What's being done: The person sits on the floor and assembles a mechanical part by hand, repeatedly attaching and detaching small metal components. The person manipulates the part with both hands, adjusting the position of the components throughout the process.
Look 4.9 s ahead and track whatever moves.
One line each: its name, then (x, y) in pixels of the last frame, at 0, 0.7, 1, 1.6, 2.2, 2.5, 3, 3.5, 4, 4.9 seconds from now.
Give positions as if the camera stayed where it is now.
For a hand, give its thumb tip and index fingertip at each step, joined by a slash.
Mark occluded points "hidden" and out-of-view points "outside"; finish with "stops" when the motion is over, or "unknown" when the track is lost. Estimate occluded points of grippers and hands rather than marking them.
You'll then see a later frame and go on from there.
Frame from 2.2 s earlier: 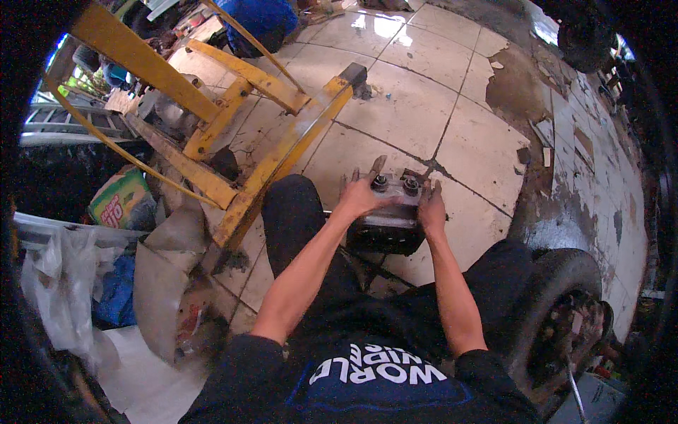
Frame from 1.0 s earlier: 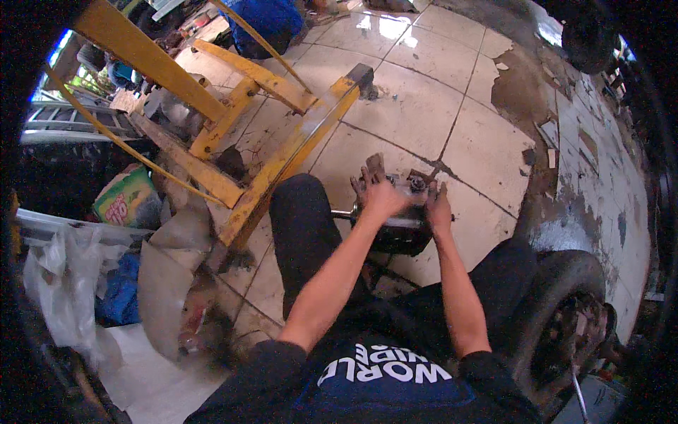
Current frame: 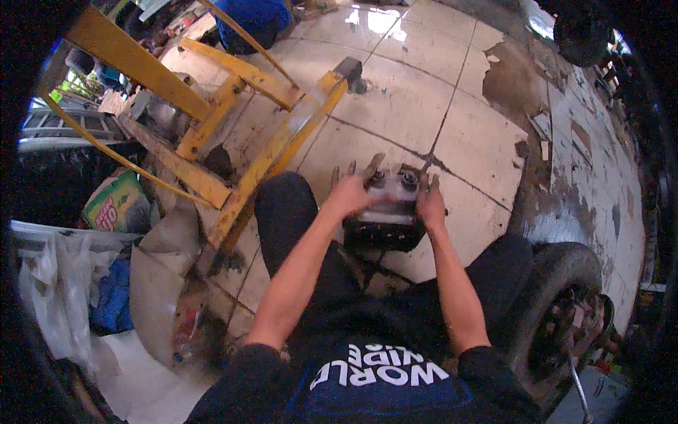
small gray-brown piece of sandpaper: (374, 164) (377, 166) (380, 166) (379, 164) (358, 171) (366, 185) (370, 178) (359, 168) stops
left hand: (393, 200)/(381, 160) (394, 191)/(379, 157) (396, 190)/(382, 154) (393, 191)/(382, 164) (337, 164)/(349, 169) (347, 168)/(354, 177) (363, 182)/(366, 172) (379, 174)/(362, 164) (388, 202)/(364, 167) (388, 200)/(363, 163)
right hand: (421, 177)/(434, 176) (420, 178)/(428, 177) (422, 177)/(428, 176) (419, 177)/(430, 176) (411, 180)/(423, 171) (387, 174)/(388, 172) (387, 179)/(387, 176) (407, 175)/(414, 169) (402, 180)/(420, 169) (402, 178)/(427, 168)

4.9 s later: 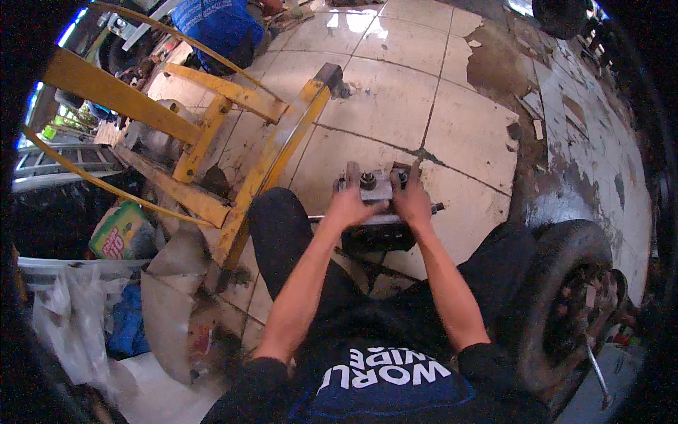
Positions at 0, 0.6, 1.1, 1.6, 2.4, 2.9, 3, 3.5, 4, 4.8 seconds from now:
small gray-brown piece of sandpaper: (353, 173) (354, 171) (352, 176) (346, 173) (355, 168) (355, 173) (360, 168) (350, 179) (372, 182) (369, 189)
left hand: (383, 200)/(356, 166) (384, 200)/(356, 170) (395, 195)/(352, 180) (391, 177)/(342, 171) (386, 186)/(355, 164) (370, 185)/(359, 175) (377, 178)/(356, 169) (407, 179)/(370, 179) (413, 191)/(381, 179) (406, 190)/(372, 182)
right hand: (395, 177)/(420, 164) (392, 178)/(422, 164) (402, 174)/(428, 166) (407, 174)/(427, 168) (411, 174)/(427, 168) (408, 175)/(427, 167) stops

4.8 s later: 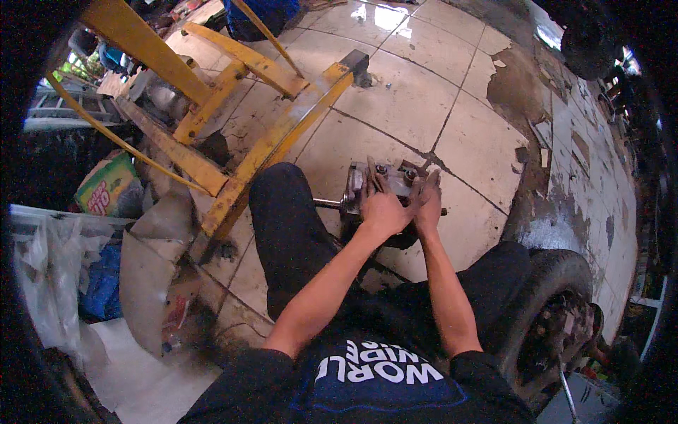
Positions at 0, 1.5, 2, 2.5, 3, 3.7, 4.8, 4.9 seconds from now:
small gray-brown piece of sandpaper: (378, 180) (374, 161) stops
left hand: (416, 188)/(382, 174) (386, 166)/(380, 160) (389, 173)/(370, 154) (396, 159)/(372, 154) (392, 161)/(376, 160) (397, 161)/(371, 158) (403, 163)/(371, 158) (404, 165)/(369, 156)

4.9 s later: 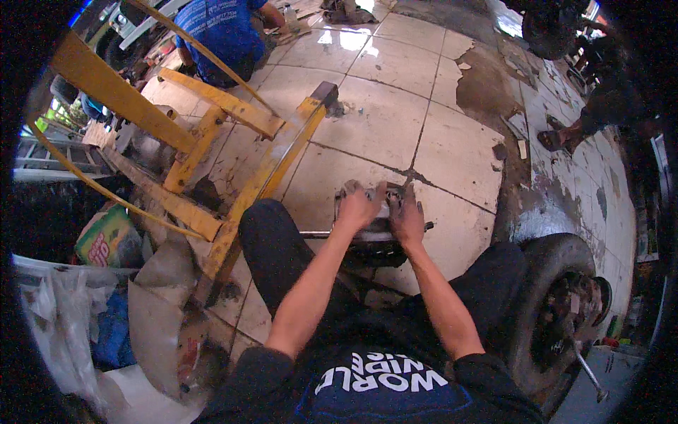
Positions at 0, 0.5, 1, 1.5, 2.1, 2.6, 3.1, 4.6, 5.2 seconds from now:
small gray-brown piece of sandpaper: (354, 188) (351, 186) (352, 191) (359, 191) (354, 190) (352, 185) (347, 188) (407, 217) (409, 225)
left hand: (385, 189)/(351, 185) (387, 187)/(345, 180) (383, 193)/(349, 185) (369, 184)/(355, 188) (372, 194)/(357, 183) (386, 200)/(350, 180) (391, 190)/(350, 189) (427, 238)/(405, 209) (408, 243)/(398, 215)
right hand: (392, 201)/(412, 188) (393, 201)/(411, 187) (392, 198)/(409, 184) (392, 200)/(411, 186) (391, 200)/(410, 186) (390, 202)/(410, 186) (389, 205)/(410, 187) (445, 195)/(437, 196) (419, 235)/(413, 235)

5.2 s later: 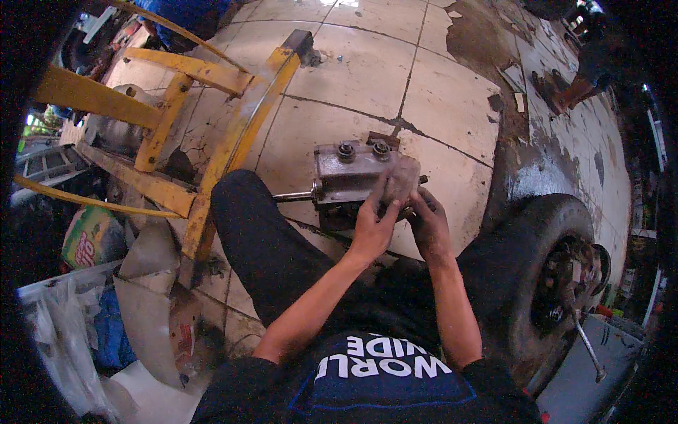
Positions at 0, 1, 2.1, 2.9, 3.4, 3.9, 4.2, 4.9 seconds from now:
small gray-brown piece of sandpaper: (400, 180) (380, 142) (353, 140) (345, 145) (372, 158) (364, 153) stops
left hand: (401, 201)/(387, 169) (328, 149)/(316, 144) (318, 142)/(314, 140) (317, 141)/(313, 139) (318, 144)/(312, 139) (316, 143)/(314, 142) (318, 149)/(312, 140) (316, 144)/(314, 140)
right hand: (413, 192)/(405, 191) (367, 166)/(376, 137) (352, 148)/(351, 132) (339, 140)/(338, 136) (352, 162)/(357, 139) (343, 162)/(360, 142) (338, 166)/(366, 130) (338, 164)/(360, 124)

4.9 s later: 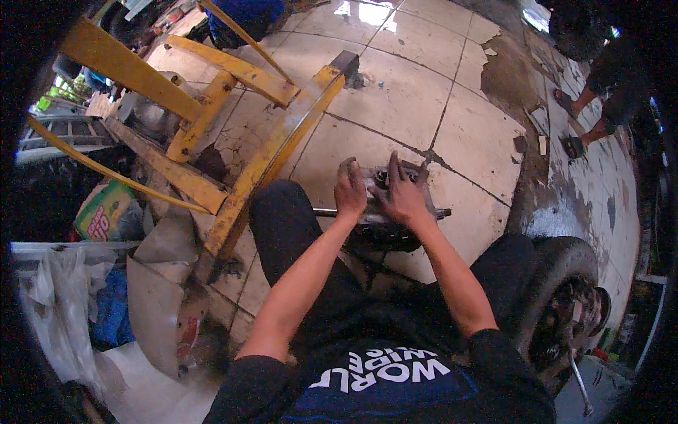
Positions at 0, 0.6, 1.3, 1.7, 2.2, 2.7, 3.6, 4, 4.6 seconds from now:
small gray-brown piece of sandpaper: (396, 180) (397, 177) (399, 188) (393, 180) (399, 181) (396, 179) (382, 177) (400, 190) (408, 195)
left hand: (355, 166)/(352, 161) (352, 163)/(352, 162) (351, 162)/(355, 160) (348, 165)/(350, 161) (349, 161)/(352, 159) (349, 163)/(354, 157) (332, 160)/(347, 156) (339, 159)/(348, 155) (346, 164)/(344, 160)
right hand: (374, 188)/(399, 153) (371, 183)/(397, 149) (369, 189)/(399, 155) (368, 186)/(398, 153) (367, 191)/(393, 159) (369, 188)/(396, 156) (362, 176)/(400, 159) (368, 202)/(396, 161) (374, 217)/(399, 170)

